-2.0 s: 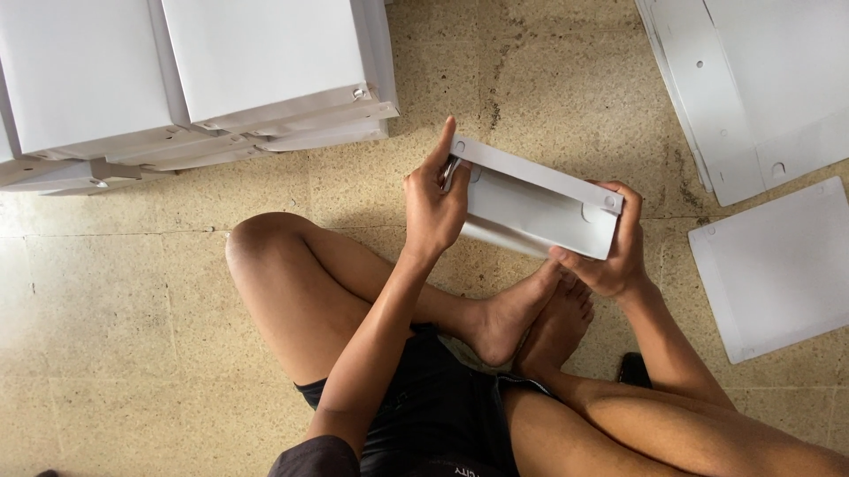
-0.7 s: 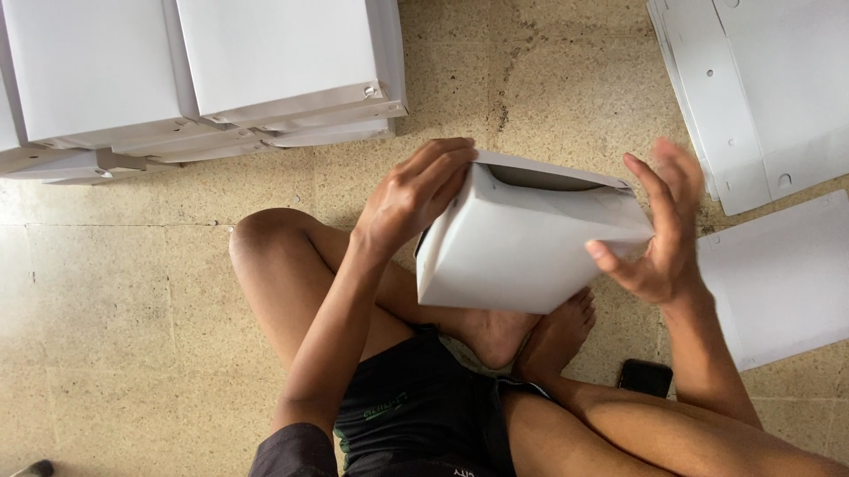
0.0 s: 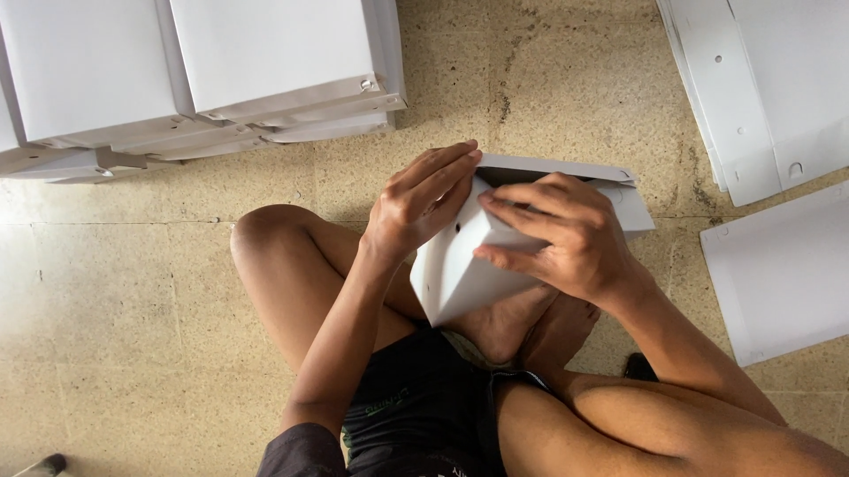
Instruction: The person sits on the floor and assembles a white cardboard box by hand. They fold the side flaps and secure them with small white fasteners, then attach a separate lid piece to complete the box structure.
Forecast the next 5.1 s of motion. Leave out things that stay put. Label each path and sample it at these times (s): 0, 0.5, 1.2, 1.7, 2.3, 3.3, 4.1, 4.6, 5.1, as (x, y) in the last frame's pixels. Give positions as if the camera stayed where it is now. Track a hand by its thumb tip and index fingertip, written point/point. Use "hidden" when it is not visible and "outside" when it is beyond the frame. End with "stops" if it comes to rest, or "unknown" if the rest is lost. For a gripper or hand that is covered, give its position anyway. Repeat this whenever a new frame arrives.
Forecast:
white cardboard box base: (497, 258) (504, 254) (499, 215) (497, 199) hidden (553, 103) (538, 119) (528, 124) (527, 132)
white cardboard box lid: (544, 166) (545, 162) (580, 123) (563, 144) (556, 130) (535, 179) (532, 195) (529, 194) (526, 201)
left hand: (472, 174)/(480, 163) (479, 178)/(483, 137) (545, 232)/(573, 230) (473, 162)/(453, 135) (470, 158)/(462, 146) (480, 164)/(466, 133) (476, 201)/(459, 124) (469, 190)/(462, 137) (472, 195)/(470, 148)
right hand: (476, 249)/(478, 200) (500, 233)/(508, 194) (681, 255)/(742, 154) (600, 188)/(633, 169) (602, 162)/(612, 150) (556, 226)/(605, 178) (577, 174)/(636, 81) (575, 173)/(603, 123) (567, 184)/(605, 152)

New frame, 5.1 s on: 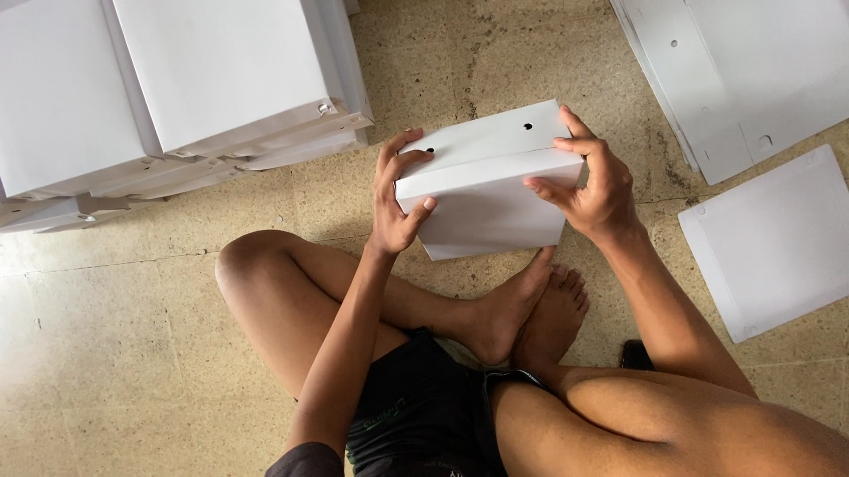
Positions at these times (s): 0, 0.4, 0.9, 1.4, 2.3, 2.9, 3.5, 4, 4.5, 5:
white cardboard box base: (483, 138) (484, 143) (485, 143) (495, 147) (512, 154) (490, 140) (498, 130) (503, 125) (503, 167) (505, 155)
white cardboard box lid: (491, 204) (490, 206) (493, 205) (498, 166) (461, 141) (446, 134) (455, 124) (465, 124) (468, 152) (462, 105)
left hand: (435, 205)/(431, 159) (425, 197)/(431, 167) (427, 187)/(427, 152) (455, 165)/(426, 130) (494, 245)/(489, 177) (456, 242)/(465, 182) (455, 233)/(467, 188) (465, 231)/(477, 186) (453, 231)/(436, 189) (441, 237)/(390, 154)
right hand: (529, 184)/(561, 148) (528, 186)/(567, 140) (568, 151)/(543, 104) (589, 80)/(558, 83) (508, 252)/(497, 205) (484, 238)/(477, 221) (485, 224)/(479, 209) (475, 218)/(472, 206) (494, 213)/(535, 149) (467, 273)/(478, 216)

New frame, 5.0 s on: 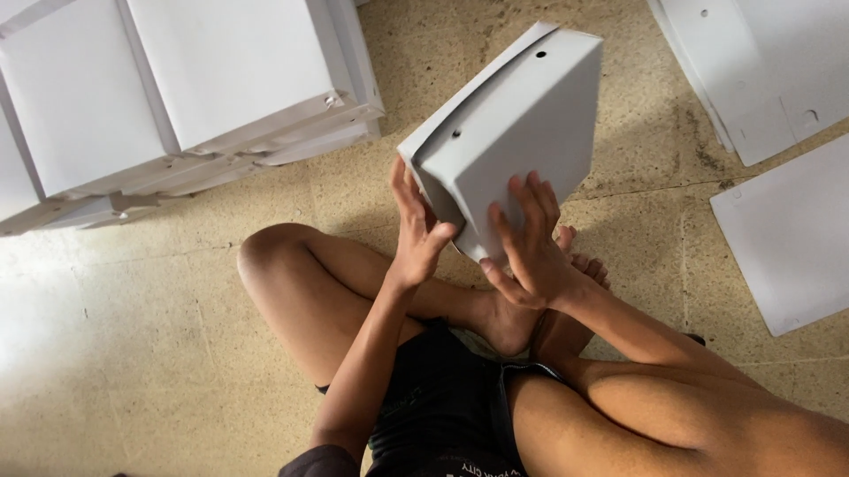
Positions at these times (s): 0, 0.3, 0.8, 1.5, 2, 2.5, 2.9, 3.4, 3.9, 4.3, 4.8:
white cardboard box base: (517, 143) (509, 151) (500, 156) (540, 158) (496, 174) (457, 141) (429, 146) (450, 143) (478, 156) (478, 156) (506, 182)
white cardboard box lid: (471, 93) (468, 109) (456, 100) (522, 106) (548, 119) (508, 114) (459, 120) (485, 78) (728, 42) (649, 153) (643, 92)
left hand: (451, 229)/(400, 146) (459, 210)/(412, 158) (436, 198)/(391, 140) (473, 236)/(426, 137) (493, 196)/(427, 131) (456, 214)/(446, 160) (433, 209)/(433, 184) (387, 202)/(385, 172) (422, 214)/(391, 184) (499, 122)/(493, 46) (481, 113)/(522, 94)
right hand: (480, 265)/(490, 207) (484, 238)/(549, 146) (531, 141)/(585, 57) (593, 191)/(569, 153) (552, 179)/(606, 137) (507, 211)/(507, 157) (465, 201)/(454, 150) (510, 87)/(528, 59) outside (748, 117)/(731, 138) (543, 124)/(527, 88)

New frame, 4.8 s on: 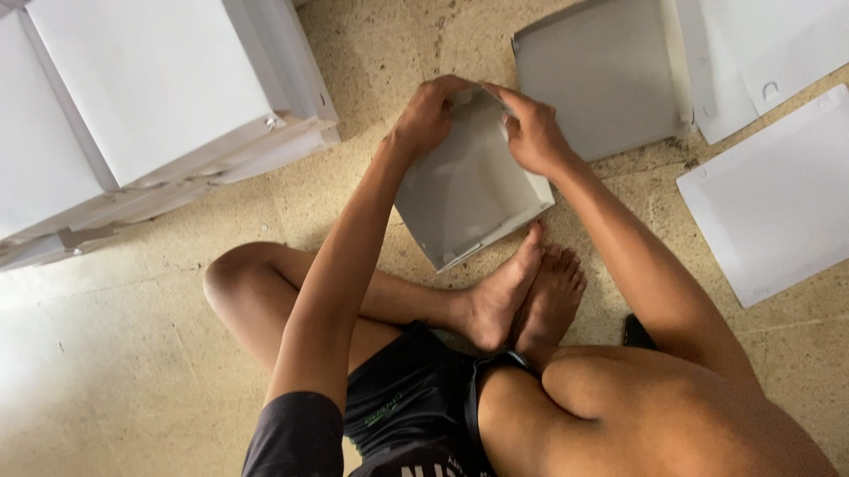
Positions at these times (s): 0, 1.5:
white cardboard box base: (471, 179) (447, 176)
left hand: (440, 109)/(479, 86) (338, 183)/(321, 153)
right hand: (502, 117)/(483, 81) (527, 124)/(545, 80)

